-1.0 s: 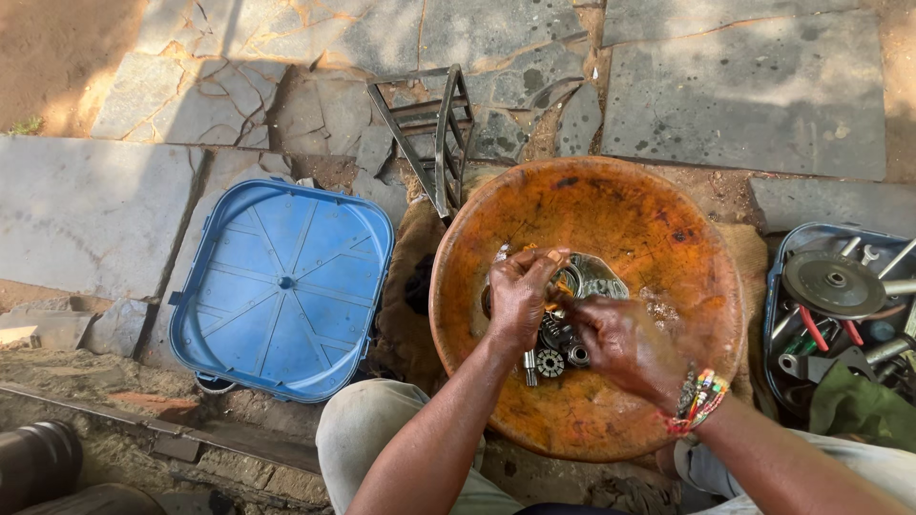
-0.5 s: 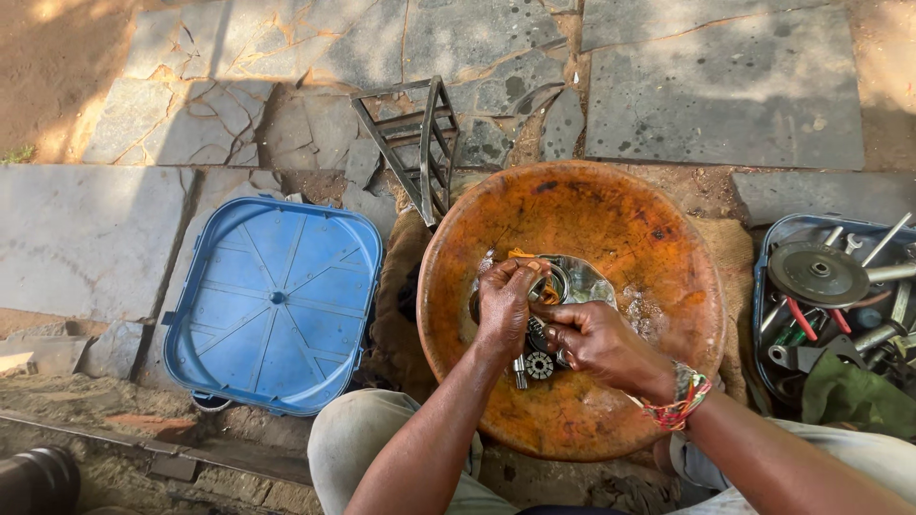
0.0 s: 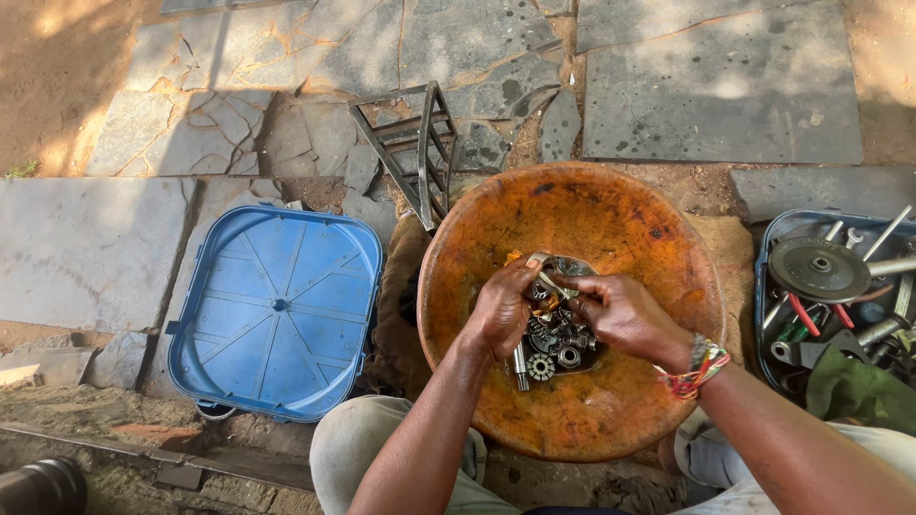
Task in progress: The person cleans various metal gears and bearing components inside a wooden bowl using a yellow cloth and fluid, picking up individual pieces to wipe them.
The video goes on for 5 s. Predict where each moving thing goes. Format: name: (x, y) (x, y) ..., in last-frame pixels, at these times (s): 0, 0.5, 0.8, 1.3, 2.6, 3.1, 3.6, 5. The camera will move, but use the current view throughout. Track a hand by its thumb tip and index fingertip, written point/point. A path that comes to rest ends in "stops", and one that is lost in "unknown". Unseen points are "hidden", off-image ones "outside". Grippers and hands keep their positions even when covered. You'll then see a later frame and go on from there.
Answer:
pale cleaning toothbrush: (587, 306) (588, 299) (587, 351) (587, 346) (596, 348) (608, 322) (600, 313) (578, 302)
left hand: (534, 262)/(551, 265) (527, 254)/(542, 273) (535, 266)/(542, 273) (533, 258)/(553, 266) (549, 273)/(547, 273) (519, 263)/(536, 253) (541, 263)/(557, 258) (522, 260)/(545, 272)
right hand: (575, 309)/(557, 290) (586, 314)/(552, 293) (556, 331)/(531, 308) (567, 310)/(553, 288) (574, 335)/(547, 319) (592, 321)/(572, 296) (585, 309)/(562, 286) (581, 307)/(544, 272)

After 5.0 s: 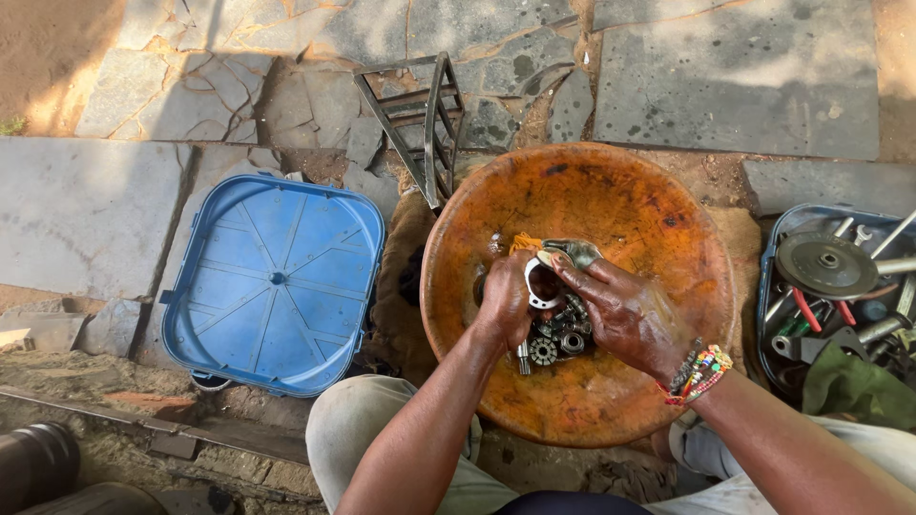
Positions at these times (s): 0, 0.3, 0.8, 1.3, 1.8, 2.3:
metal bearing ring with holes: (544, 282) (547, 282) (507, 250) (516, 256) (545, 269) (505, 249)
pale cleaning toothbrush: (587, 292) (583, 293) (596, 295) (591, 296) (570, 315) (592, 318)
left hand: (529, 247)/(553, 260) (529, 247)/(559, 262) (481, 222)/(518, 226) (492, 228)/(524, 229) (526, 241)/(557, 242) (479, 222)/(509, 220)
right hand: (590, 297)/(553, 260) (588, 299)/(554, 263) (606, 310)/(573, 269) (583, 304)/(554, 269) (572, 321)/(536, 286) (595, 316)/(561, 290)

